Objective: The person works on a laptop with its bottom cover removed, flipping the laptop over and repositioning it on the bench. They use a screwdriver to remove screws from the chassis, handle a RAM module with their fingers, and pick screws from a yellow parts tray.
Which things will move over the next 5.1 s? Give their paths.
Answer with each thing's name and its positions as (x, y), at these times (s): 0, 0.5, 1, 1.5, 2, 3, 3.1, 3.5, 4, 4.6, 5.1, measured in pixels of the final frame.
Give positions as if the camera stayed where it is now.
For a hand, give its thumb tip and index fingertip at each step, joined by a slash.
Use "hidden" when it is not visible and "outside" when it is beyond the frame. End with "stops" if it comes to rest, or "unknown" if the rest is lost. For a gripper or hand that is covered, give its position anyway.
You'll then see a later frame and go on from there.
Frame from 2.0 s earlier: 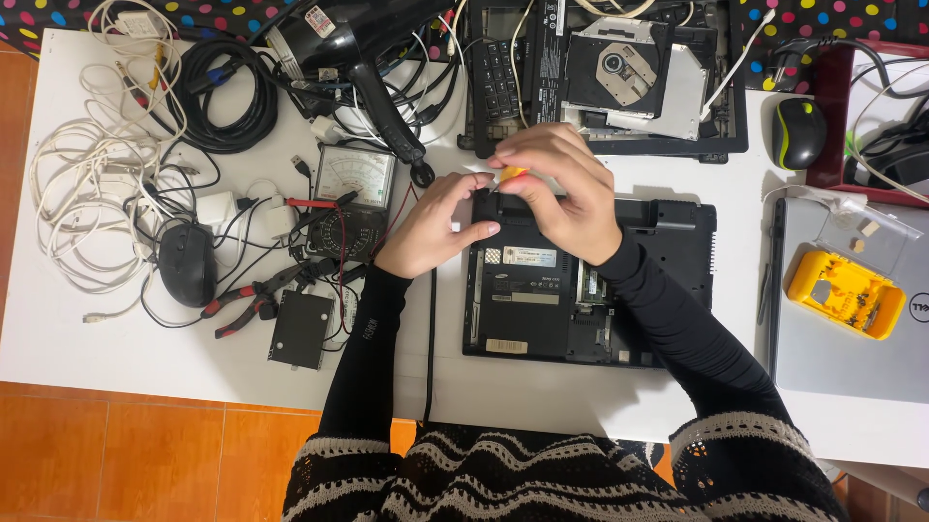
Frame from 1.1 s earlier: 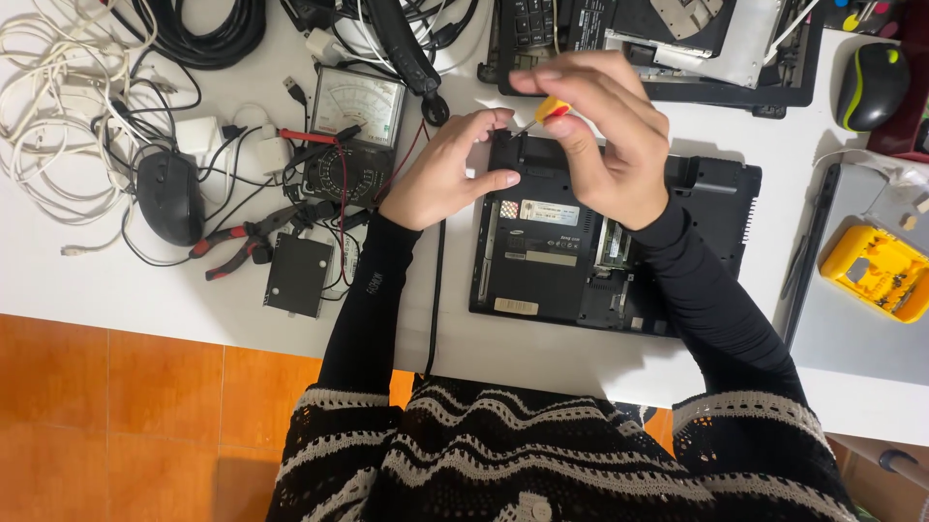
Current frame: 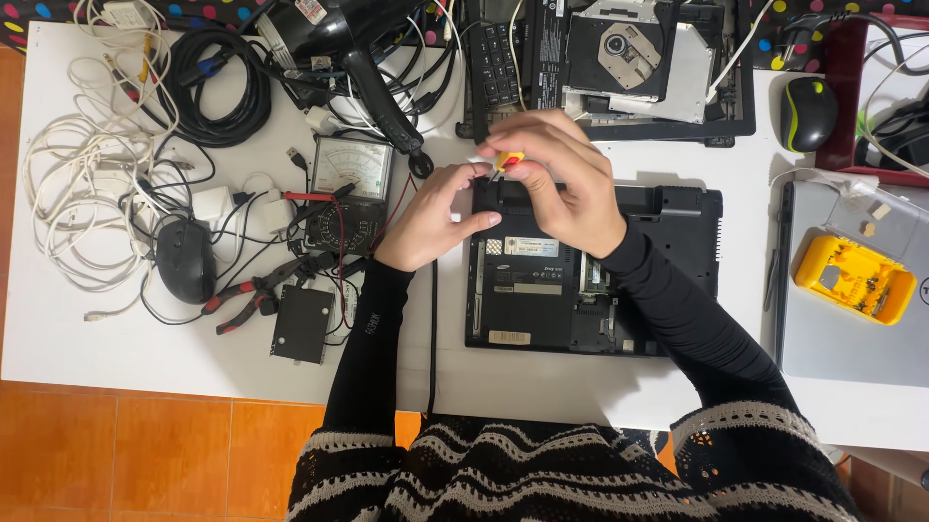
yellow and red screwdriver: (507, 161) (518, 156) (514, 166) (508, 168) (510, 163) (508, 169) (507, 171) (508, 166) (513, 164) (658, 165) (835, 321)
left hand: (496, 220)/(486, 169) (497, 221)/(488, 174) (496, 223)/(487, 177) (496, 220)/(488, 174) (497, 220)/(490, 175) (494, 221)/(486, 175) (495, 222)/(486, 175) (494, 223)/(485, 176) (496, 224)/(487, 179) (493, 230)/(484, 176) (502, 263)/(491, 183)
right hand: (501, 170)/(493, 139) (500, 166)/(517, 132) (495, 178)/(502, 153) (507, 172)/(493, 148) (491, 181)/(503, 151) (487, 186)/(498, 152) (485, 189)/(497, 152) (492, 180)/(500, 152) (494, 178)/(515, 149) (678, 159)/(690, 144) unknown

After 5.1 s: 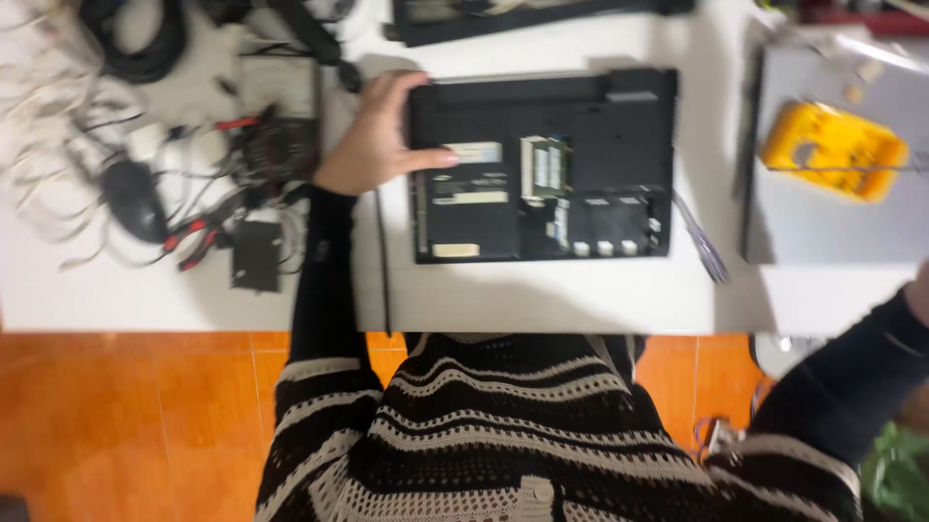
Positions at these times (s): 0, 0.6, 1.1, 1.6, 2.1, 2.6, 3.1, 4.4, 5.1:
yellow and red screwdriver: (825, 175) outside outside outside (895, 169) (870, 142) (864, 138) (668, 175) (697, 122)
small screw: hidden hidden hidden hidden hidden hidden hidden (597, 113) (531, 64)
left hand: (451, 165)/(425, 77) (468, 181)/(444, 122) (472, 214)/(438, 128) (501, 269)/(470, 198) (541, 309)/(529, 270) (545, 294)/(545, 262) (552, 293)/(554, 261) (586, 122)/(585, 111) (527, 70)/(521, 56)

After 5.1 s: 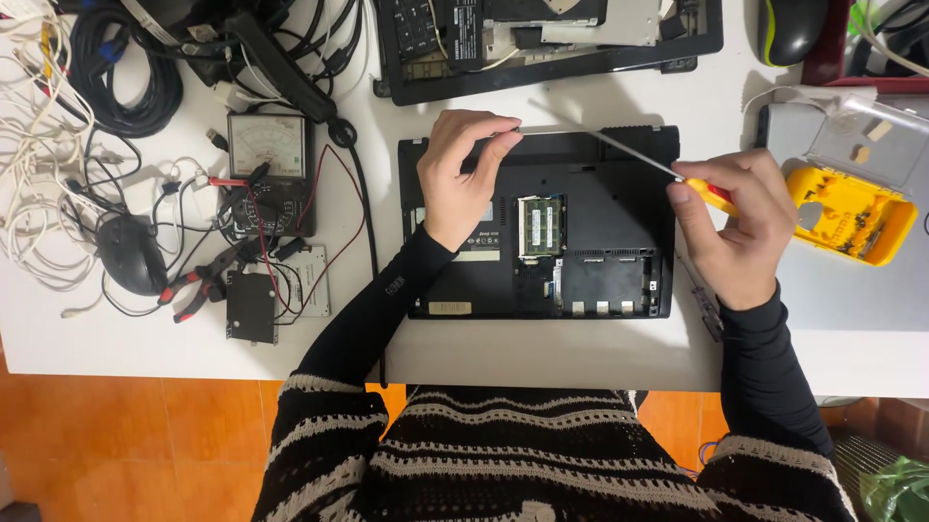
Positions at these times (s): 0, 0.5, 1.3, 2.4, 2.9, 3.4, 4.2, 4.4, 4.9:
yellow and red screwdriver: (691, 183) (683, 192) (698, 197) (775, 37) (746, 36) (755, 44) (750, 40) (748, 39) (743, 34)
small screw: (520, 128) (522, 133) (533, 141) (672, 102) (664, 99) (662, 103) (665, 110) hidden hidden
left hand: (515, 133)/(509, 120) (516, 137)/(510, 126) (523, 139)/(522, 129) (660, 110)/(658, 98) (654, 112)/(655, 103) (650, 113)/(654, 105) (650, 122)/(658, 106) (650, 135)/(657, 104) (646, 143)/(652, 111)
right hand: (678, 182)/(687, 170) (670, 188)/(678, 180) (694, 192)/(718, 183) (827, 34)/(803, 47) (766, 17)/(766, 8) (777, 19)/(761, 17) unknown

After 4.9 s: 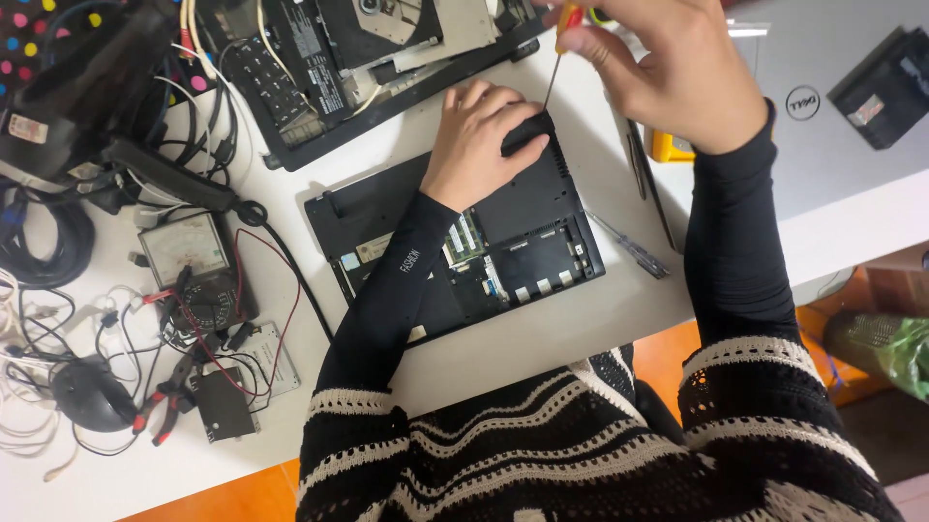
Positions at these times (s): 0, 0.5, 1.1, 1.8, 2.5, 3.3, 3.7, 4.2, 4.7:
left hand: (543, 140)/(537, 110) (534, 142)/(526, 111) (534, 142)/(529, 112) (532, 143)/(527, 113) (526, 143)/(514, 116) (523, 141)/(513, 112) stops
right hand: (579, 41)/(573, 27) (547, 45)/(540, 6) (566, 43)/outside (537, 44)/(544, 12) (546, 54)/(546, 23) (536, 64)/(535, 17) (542, 63)/(536, 20) (549, 52)/(528, 11) (539, 66)/(522, 19)

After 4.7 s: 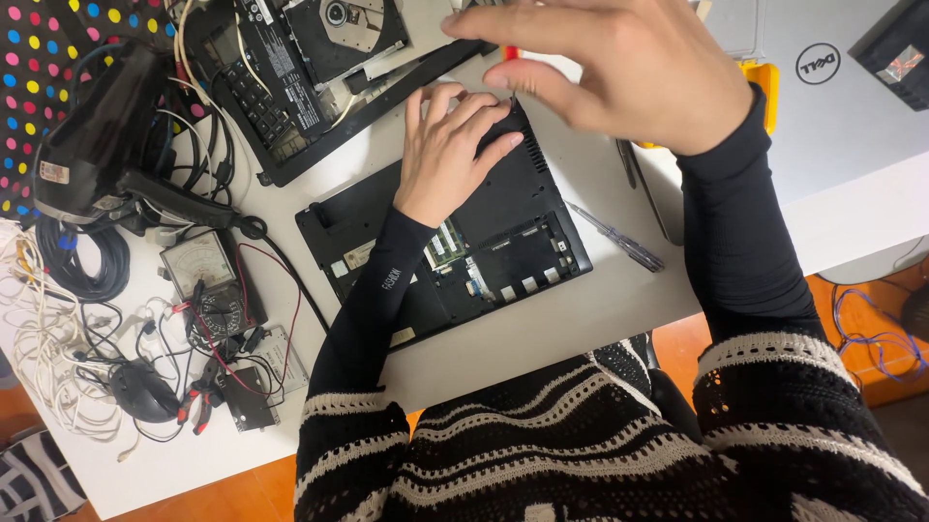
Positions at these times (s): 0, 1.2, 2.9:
yellow and red screwdriver: (511, 58) (531, 36) (526, 37)
right hand: (504, 73)/(475, 27) (525, 59)/(522, 44) (537, 69)/(526, 40)

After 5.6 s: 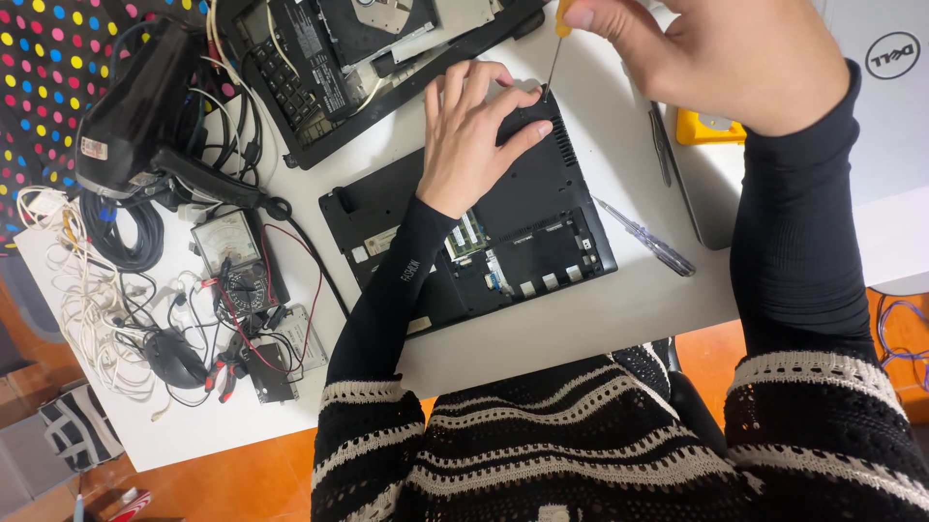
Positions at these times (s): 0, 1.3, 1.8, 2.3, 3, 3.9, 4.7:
yellow and red screwdriver: hidden (545, 31) (528, 33) (514, 40) (520, 25) (529, 32) (546, 29)
left hand: (545, 127)/(530, 98) (539, 130)/(522, 102) (535, 129)/(519, 100) (528, 127)/(510, 97) (530, 128)/(512, 98) (532, 131)/(518, 99) (537, 131)/(520, 100)

